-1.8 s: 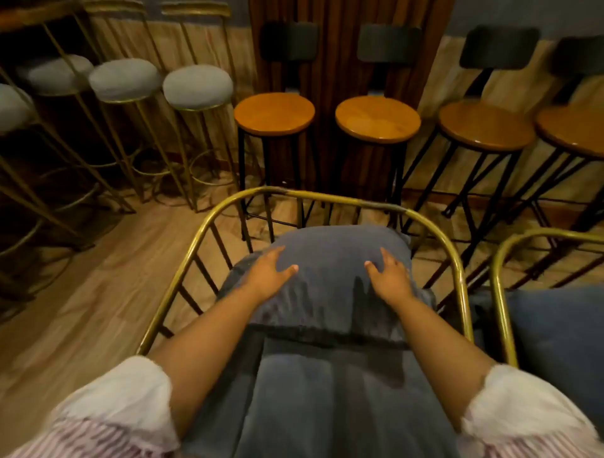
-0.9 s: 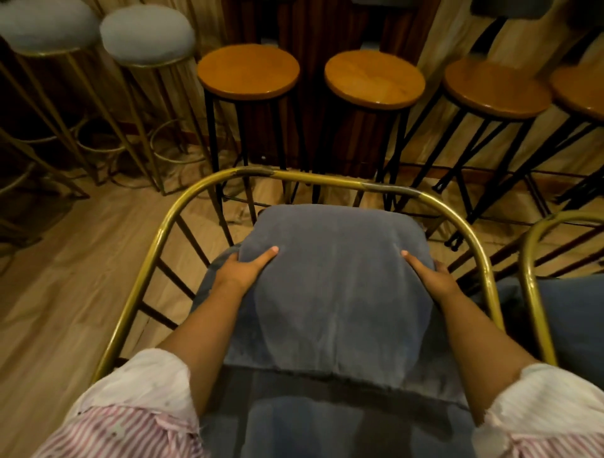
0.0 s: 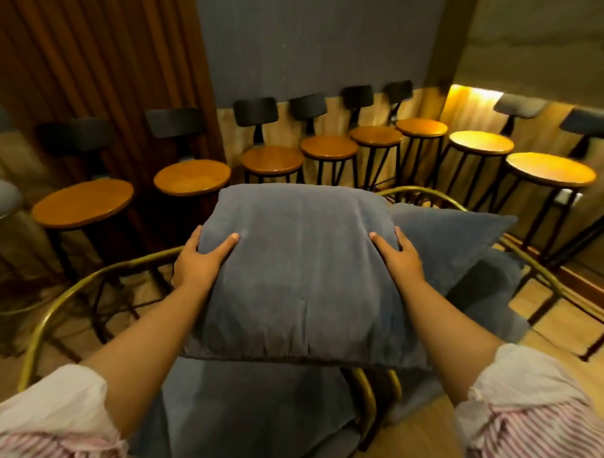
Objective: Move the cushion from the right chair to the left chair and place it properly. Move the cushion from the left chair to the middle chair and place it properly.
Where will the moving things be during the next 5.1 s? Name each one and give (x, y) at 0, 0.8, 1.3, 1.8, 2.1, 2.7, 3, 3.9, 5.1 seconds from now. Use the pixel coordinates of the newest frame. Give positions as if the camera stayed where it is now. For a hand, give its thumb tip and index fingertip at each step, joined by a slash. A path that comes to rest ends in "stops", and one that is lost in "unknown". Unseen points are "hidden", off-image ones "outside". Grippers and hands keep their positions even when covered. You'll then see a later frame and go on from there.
grey-blue velvet cushion: (304, 272) (407, 230) (407, 231) (404, 248) stops
grey-blue velvet cushion: (257, 411) (257, 411) (257, 411) (257, 411) (257, 411) (264, 385) (266, 387) (243, 417) (239, 405)
left hand: (235, 231)/(197, 224) (373, 228)/(336, 222) (380, 236)/(345, 233) (318, 256)/(293, 252) (221, 329)/(200, 322) (195, 394)/(167, 404) (191, 395)/(177, 403) (159, 414)/(135, 425) (353, 223)/(336, 223)
right hand: (372, 230)/(397, 225) (433, 192)/(449, 188) (436, 201)/(450, 192) (352, 251)/(355, 239) (283, 307)/(289, 293) (276, 317)/(299, 305) (279, 321)/(305, 309) (259, 355)/(292, 337) (415, 182)/(433, 179)

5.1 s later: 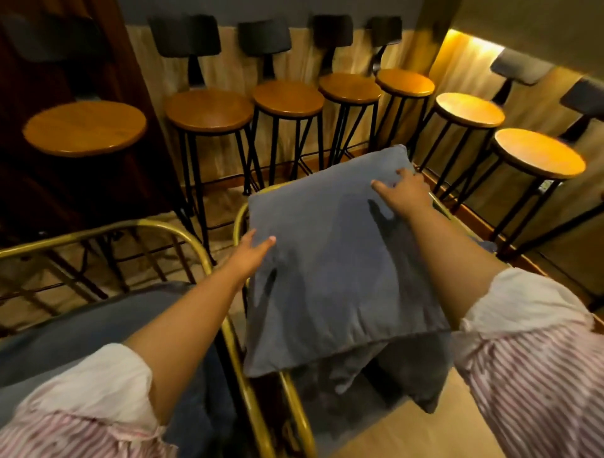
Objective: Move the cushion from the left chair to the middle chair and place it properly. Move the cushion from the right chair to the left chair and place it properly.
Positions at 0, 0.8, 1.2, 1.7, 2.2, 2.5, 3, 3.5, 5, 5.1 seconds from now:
grey-blue velvet cushion: (335, 262) (357, 262) (326, 243) (105, 293) outside outside (29, 274) (29, 264) stops
grey-blue velvet cushion: (357, 364) (357, 364) (357, 364) (357, 364) (357, 364) (357, 364) (357, 364) (357, 364) (360, 273) (359, 274)
left hand: (275, 236)/(257, 228) (293, 227)/(267, 236) (251, 188)/(224, 198) outside outside outside outside outside (316, 253)/(296, 263) (315, 250)/(295, 266)
right hand: (371, 179)/(398, 173) (407, 197)/(432, 193) (386, 162)/(409, 153) (164, 182)/(214, 162) (32, 215)/(113, 181) (63, 235)/(125, 203) (97, 268)/(139, 244) (104, 289)/(139, 264) (373, 206)/(386, 206) (372, 207)/(392, 201)

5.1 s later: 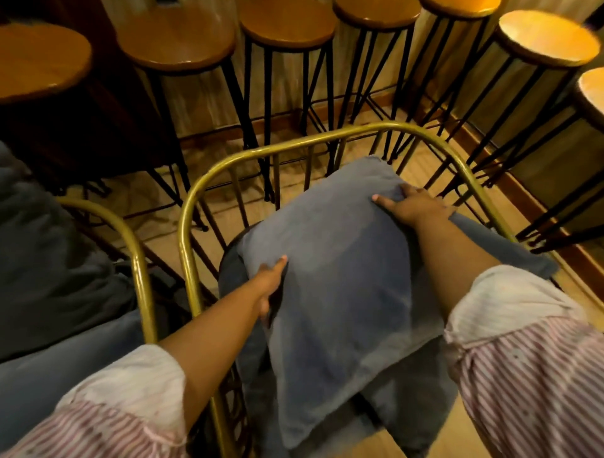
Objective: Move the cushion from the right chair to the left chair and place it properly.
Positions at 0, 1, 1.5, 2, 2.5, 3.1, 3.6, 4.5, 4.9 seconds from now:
grey-blue velvet cushion: (344, 283) (341, 280) (225, 327) (78, 427) (106, 396) (49, 412) (54, 379) stops
grey-blue velvet cushion: (411, 397) (411, 397) (411, 397) (411, 397) (411, 397) (411, 397) (411, 397) (398, 302) (397, 301)
left hand: (285, 251)/(263, 264) (276, 286)/(226, 274) outside outside outside outside (345, 399)/(309, 369) (366, 328)/(323, 343) (376, 319)/(331, 327)
right hand: (371, 194)/(404, 183) (476, 246)/(496, 216) (330, 435)/(360, 294) outside/(77, 385) outside/(69, 395) outside/(116, 448) (473, 380)/(463, 358) (441, 244)/(444, 229) (443, 245)/(446, 229)

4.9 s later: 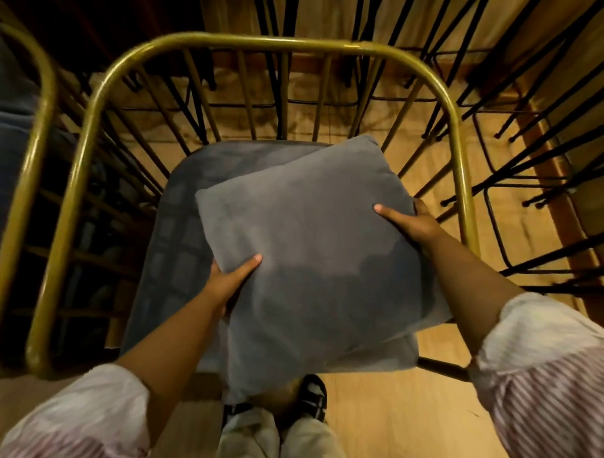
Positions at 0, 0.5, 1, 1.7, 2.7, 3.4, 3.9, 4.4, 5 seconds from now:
grey-blue velvet cushion: (14, 179) (14, 179) (14, 179) (14, 179) (25, 259) (17, 209) (230, 190) (308, 62) (312, 101)
grey-blue velvet cushion: (319, 260) (295, 265) (295, 276) (312, 222) stops
left hand: (261, 254)/(228, 252) (225, 254)/(189, 215) (228, 283)/(186, 248) outside outside outside outside outside/(153, 9) (208, 54)/(190, 71)
right hand: (377, 205)/(403, 197) (359, 253)/(394, 244) (347, 272)/(379, 259) outside/(29, 193) outside/(5, 173) outside (247, 60)/(338, 67) outside (384, 41)/(406, 57)

